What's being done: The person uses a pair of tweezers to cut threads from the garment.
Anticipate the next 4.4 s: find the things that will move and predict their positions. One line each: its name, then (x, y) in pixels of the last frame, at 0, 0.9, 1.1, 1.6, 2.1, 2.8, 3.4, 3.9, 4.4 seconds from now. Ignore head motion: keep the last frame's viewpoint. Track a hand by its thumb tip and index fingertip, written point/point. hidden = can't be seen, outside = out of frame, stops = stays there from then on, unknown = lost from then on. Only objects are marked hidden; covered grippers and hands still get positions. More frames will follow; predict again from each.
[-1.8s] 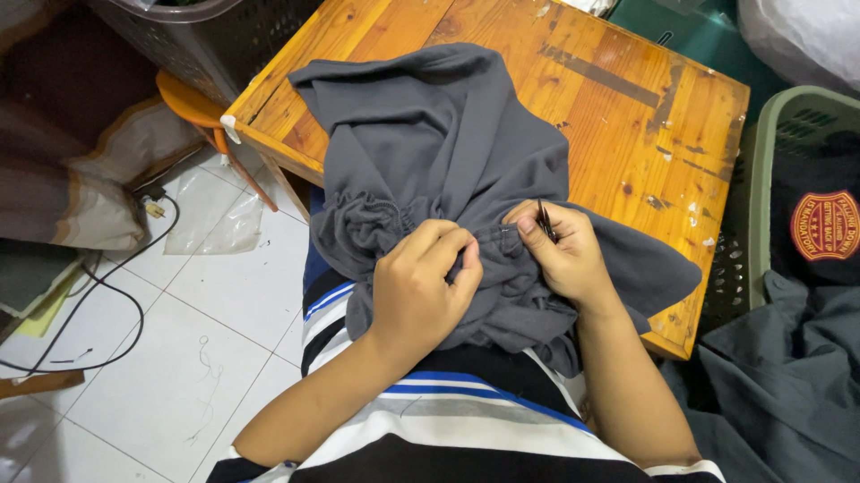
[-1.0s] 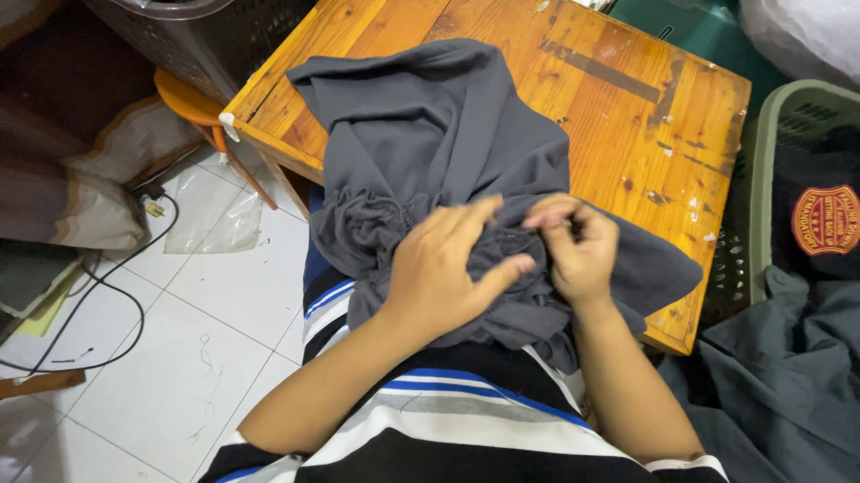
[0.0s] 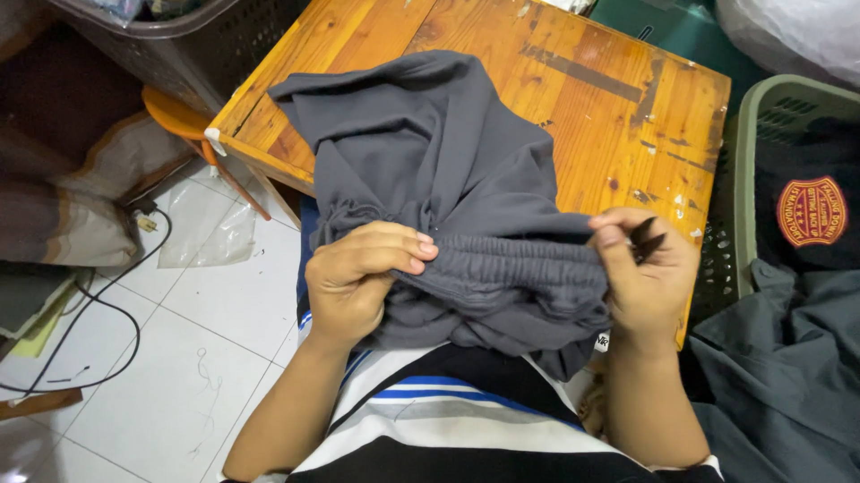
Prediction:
small black thread snips (tweezers): (644, 241) (597, 264) (595, 289) (589, 347) (651, 221) (598, 241) (570, 222) stops
left hand: (412, 253)/(420, 273) (406, 280)/(427, 294) (403, 299)/(421, 289) (438, 286)/(420, 282) (395, 225)/(394, 236) (494, 263)/(492, 243) (492, 298)/(493, 269) (377, 275)/(378, 280) (371, 297)/(376, 301)
right hand: (600, 227)/(598, 225) (553, 253)/(552, 262) (692, 306)/(636, 314) (537, 321)/(586, 355) (609, 222)/(643, 244) (554, 237)/(589, 261) (531, 214)/(560, 239) stops

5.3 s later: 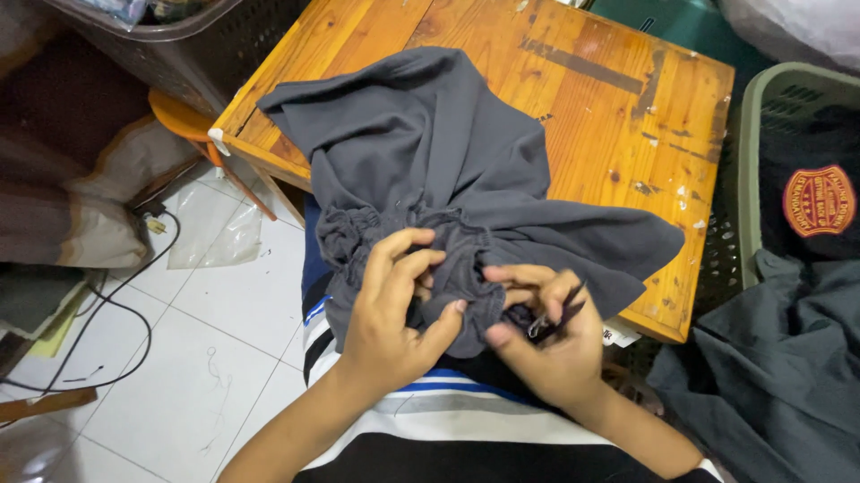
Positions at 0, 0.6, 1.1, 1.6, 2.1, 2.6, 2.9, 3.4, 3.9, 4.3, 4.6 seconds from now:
dark gray garment with elastic waistband: (450, 195) (456, 193) (450, 190) (464, 186) (475, 170) (470, 207) (482, 215) (480, 211) stops
small black thread snips (tweezers): (559, 314) (576, 268) hidden hidden hidden (667, 294) (652, 302) (630, 296) (610, 309) (582, 424) (528, 423)
left hand: (455, 300)/(442, 262) (427, 267)/(422, 265) (401, 261)/(388, 245) (339, 200)/(326, 162) (328, 172)/(307, 141) (354, 272)/(331, 239) (379, 309)/(367, 279) (504, 323)/(521, 311) (480, 311)/(491, 330) (477, 319)/(489, 330) (466, 314)/(486, 326)
right hand: (494, 326)/(549, 320) (515, 273)/(562, 284) (475, 288)/(533, 299) (588, 107)/(618, 92) (418, 279)/(470, 272) (569, 264)/(626, 288) (564, 291)/(617, 307) (541, 295)/(599, 306) (527, 304)/(587, 316) (530, 351)/(550, 363) (520, 359)/(533, 381)

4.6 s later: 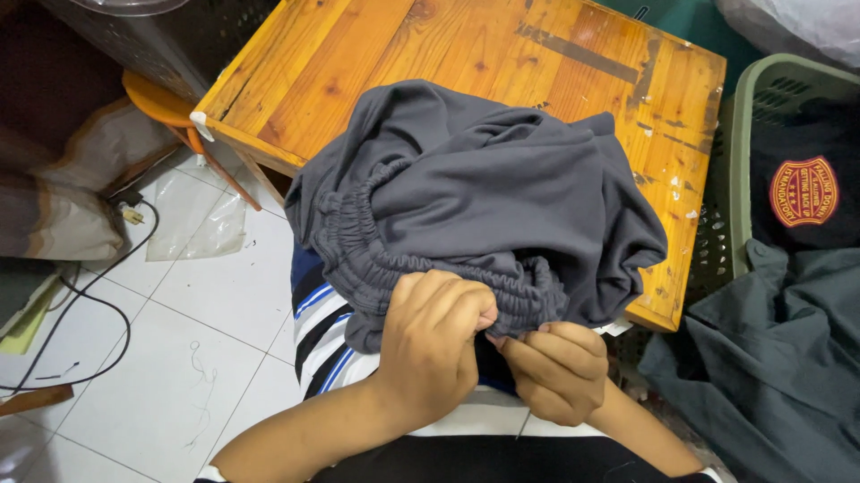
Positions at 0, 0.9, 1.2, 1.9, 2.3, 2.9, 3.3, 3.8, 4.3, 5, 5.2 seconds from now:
dark gray garment with elastic waistband: (473, 204) (475, 202) (477, 202) (485, 201) (489, 201) (493, 203) (492, 202) (493, 201) (484, 205) (473, 203) (472, 204)
small black thread snips (tweezers): (524, 421) (531, 338) (549, 344) (534, 333) (541, 339) (511, 331) (506, 327) (499, 324) (565, 310) (559, 287) (554, 287)
left hand: (462, 313)/(483, 324) (484, 315)/(484, 318) (485, 316)/(484, 319) (499, 320)/(496, 325) (485, 318)/(484, 325) (484, 314)/(483, 323) (482, 312)/(483, 319) (484, 309)/(482, 320) (266, 321)/(261, 322) (483, 302)/(481, 304) (467, 301)/(470, 310)
right hand: (516, 356)/(528, 379) (518, 350)/(534, 334) (520, 348)/(531, 330) (528, 345)/(540, 330) (521, 340)/(539, 332) (511, 341)/(534, 340) (512, 340)/(529, 334) (509, 334)/(540, 342) (517, 309)/(542, 280) (522, 286)/(514, 288) (522, 288)/(512, 287)

